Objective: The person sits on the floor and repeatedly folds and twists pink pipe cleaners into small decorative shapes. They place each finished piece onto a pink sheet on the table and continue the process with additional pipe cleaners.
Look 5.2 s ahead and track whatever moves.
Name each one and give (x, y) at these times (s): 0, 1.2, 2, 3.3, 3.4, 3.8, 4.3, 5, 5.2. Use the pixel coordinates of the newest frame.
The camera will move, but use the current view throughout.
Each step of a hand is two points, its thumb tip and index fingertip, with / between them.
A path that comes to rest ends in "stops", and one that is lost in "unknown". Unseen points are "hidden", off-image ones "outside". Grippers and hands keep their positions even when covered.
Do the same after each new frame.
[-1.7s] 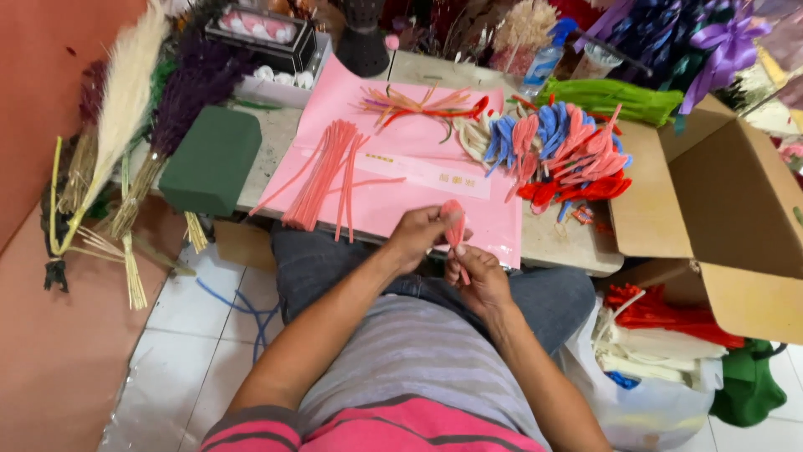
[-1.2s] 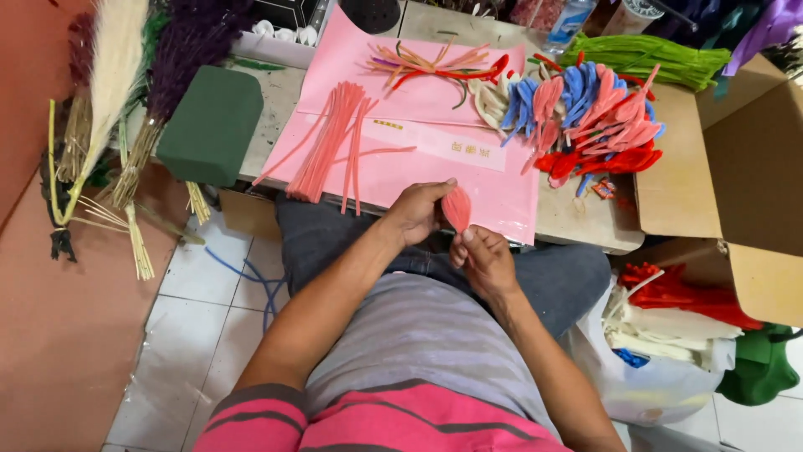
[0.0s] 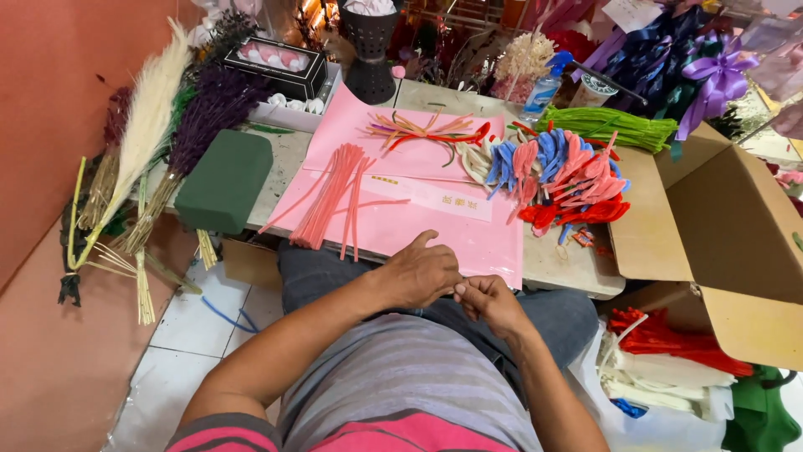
pink pipe cleaner petal: (457, 289) (454, 243) (469, 304) (457, 289) (457, 299) (461, 305) (458, 260) (452, 252) (465, 268)
left hand: (453, 288)/(452, 283) (445, 244)/(448, 243) (459, 302)/(463, 306) (449, 296)/(454, 292) (449, 304)/(454, 297) (456, 305)/(453, 303) (462, 278)/(464, 284) (453, 265)/(451, 276) (460, 287)/(458, 282)
right hand: (455, 286)/(457, 300) (467, 262)/(464, 262) (469, 291)/(465, 298) (455, 284)/(451, 300) (457, 293)/(455, 308) (468, 308)/(465, 319) (459, 288)/(456, 292) (452, 307)/(443, 304) (461, 280)/(454, 272)

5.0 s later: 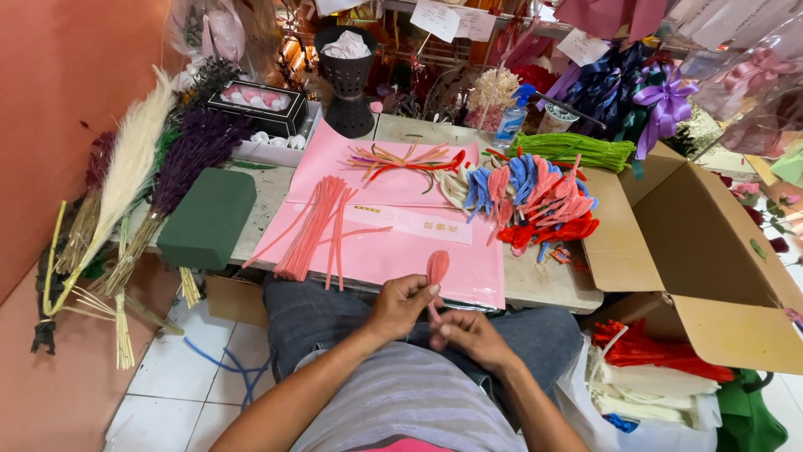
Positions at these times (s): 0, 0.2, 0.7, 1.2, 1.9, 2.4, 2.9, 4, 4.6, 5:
pink pipe cleaner petal: (437, 275) (450, 290) (443, 280) (436, 293) (435, 307) (434, 300) (436, 296) (444, 297) stops
left hand: (438, 288)/(437, 299) (446, 309)/(444, 304) (443, 316)/(436, 323) (434, 270)/(435, 280) (438, 289)/(437, 299) (439, 271)/(434, 287) (435, 267)/(432, 280) (450, 263)/(464, 278) (448, 268)/(462, 280) (444, 269)/(462, 284)
right hand: (440, 330)/(431, 327) (447, 302)/(440, 295) (440, 294)/(433, 292) (437, 309)/(432, 307) (428, 311)/(431, 322) (420, 312)/(421, 313) (424, 316)/(423, 318) (447, 296)/(433, 302) (445, 296)/(431, 304) (443, 298)/(428, 307)

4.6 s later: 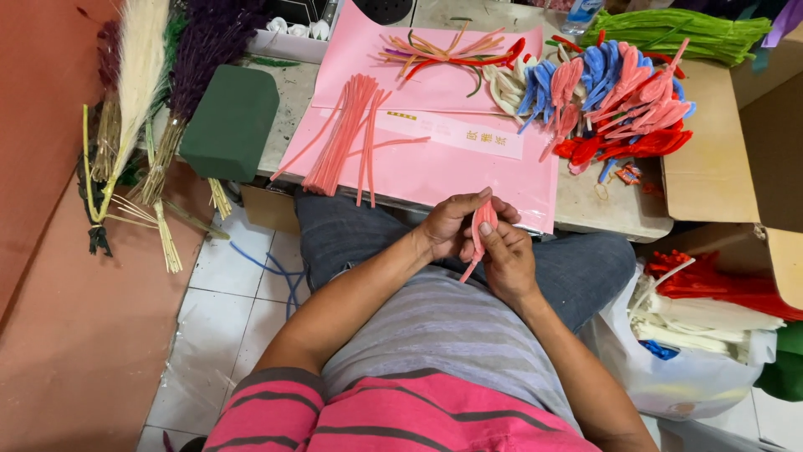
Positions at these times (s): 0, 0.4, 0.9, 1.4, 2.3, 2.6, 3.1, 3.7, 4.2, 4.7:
pink pipe cleaner petal: (483, 226) (480, 227) (482, 212) (498, 188) (485, 194) (480, 209) (478, 206) (480, 210) (478, 227) (493, 223)
left hand: (491, 189)/(506, 204) (486, 191)/(506, 209) (497, 171)/(487, 199) (503, 201)/(500, 212) (497, 213)/(491, 220) (491, 193)/(487, 200) (479, 178)/(477, 192) (493, 178)/(492, 198) (490, 185)/(504, 201) (479, 188)/(499, 181)
right hand: (484, 222)/(467, 230) (482, 223)/(464, 233) (470, 231)/(463, 233) (470, 227)/(468, 243) (475, 223)/(469, 242) (465, 229)/(462, 238) (475, 220)/(466, 230) (470, 226)/(463, 238) (478, 218)/(461, 227) (503, 214)/(483, 221)

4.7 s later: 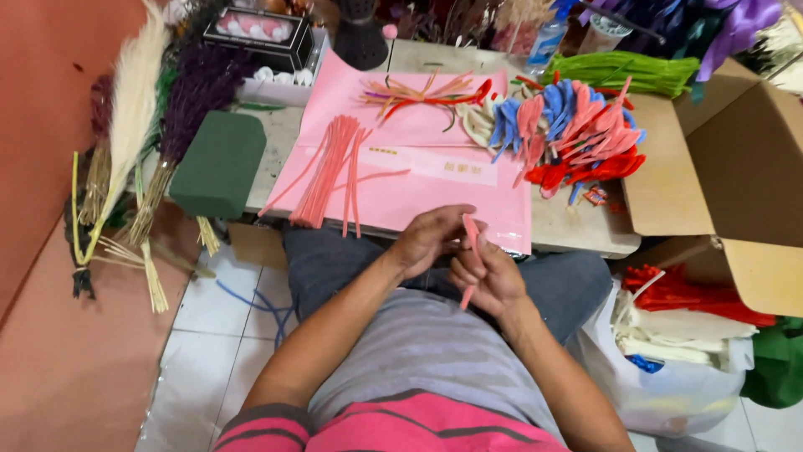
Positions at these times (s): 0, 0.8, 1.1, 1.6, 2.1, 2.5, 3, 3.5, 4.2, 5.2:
pink pipe cleaner petal: (473, 245) (463, 233) (464, 235) (469, 227) (469, 223) (472, 225) (481, 234) (487, 242) (448, 229) hidden
left hand: (457, 212)/(475, 206) (465, 223)/(471, 211) (462, 208)/(468, 209) (463, 196)/(496, 207) (478, 224)/(472, 239) (476, 228)/(469, 242) (477, 242)/(479, 252) (475, 262)/(476, 265) (454, 242)/(452, 245) (422, 246)/(423, 250)
right hand: (482, 236)/(463, 244) (462, 244)/(458, 253) (465, 242)/(463, 247) (458, 248)/(469, 240) (456, 247)/(457, 243) (482, 234)/(482, 225) (486, 226)/(488, 226) (502, 222)/(502, 236) (467, 253)/(464, 254) (550, 177)/(548, 183)

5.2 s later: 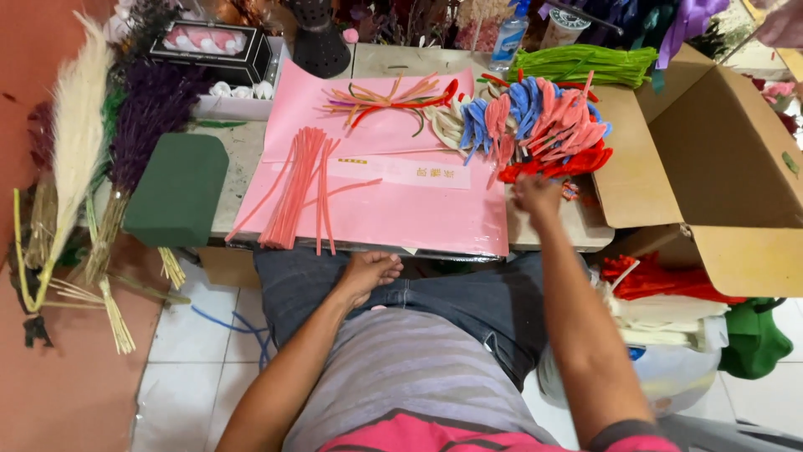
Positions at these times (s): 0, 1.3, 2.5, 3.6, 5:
small bunch of pink pipe cleaners: (322, 201) (337, 193) (397, 224) (485, 207) (449, 247)
left hand: (397, 256)/(399, 259) (335, 230)/(326, 227) (406, 236)/(409, 237) (445, 238)/(445, 230) (432, 231)/(434, 236)
right hand: (519, 175)/(518, 181) (490, 244)/(487, 249) (402, 287)/(408, 279) (448, 222)/(448, 234) (455, 229)/(453, 231)

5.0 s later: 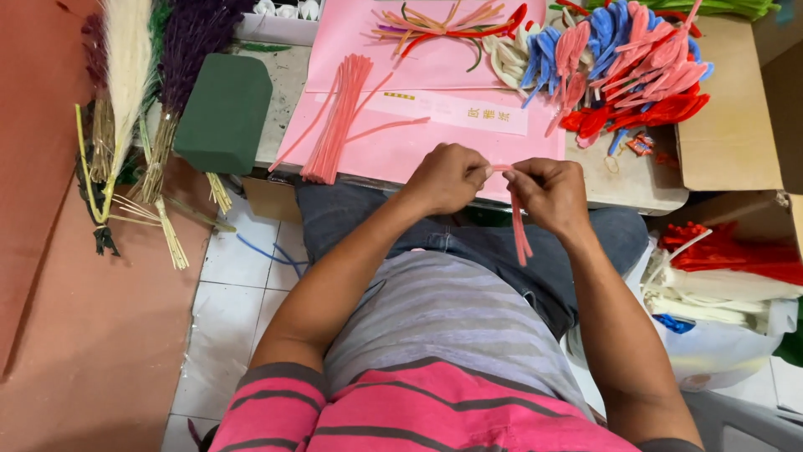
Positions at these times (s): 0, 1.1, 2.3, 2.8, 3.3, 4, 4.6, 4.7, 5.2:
small bunch of pink pipe cleaners: (509, 186) (488, 194) (486, 212) (481, 211) (484, 219) (512, 228) (484, 187) (485, 186) (482, 208)
left hand: (485, 172)/(486, 178) (495, 178)/(503, 184) (490, 186)/(487, 194) (493, 187)/(495, 196) (490, 197)/(502, 200) (482, 180)/(482, 188) (483, 175)/(479, 185) (481, 175)/(481, 186) (478, 203)/(473, 216)
right hand: (510, 173)/(507, 174) (508, 155)/(508, 154) (487, 163)/(475, 167) (481, 167)/(474, 165) (489, 168)/(480, 169) (485, 188)/(479, 202) (488, 196)/(492, 199) (491, 195)/(496, 203) (478, 215)/(487, 232)

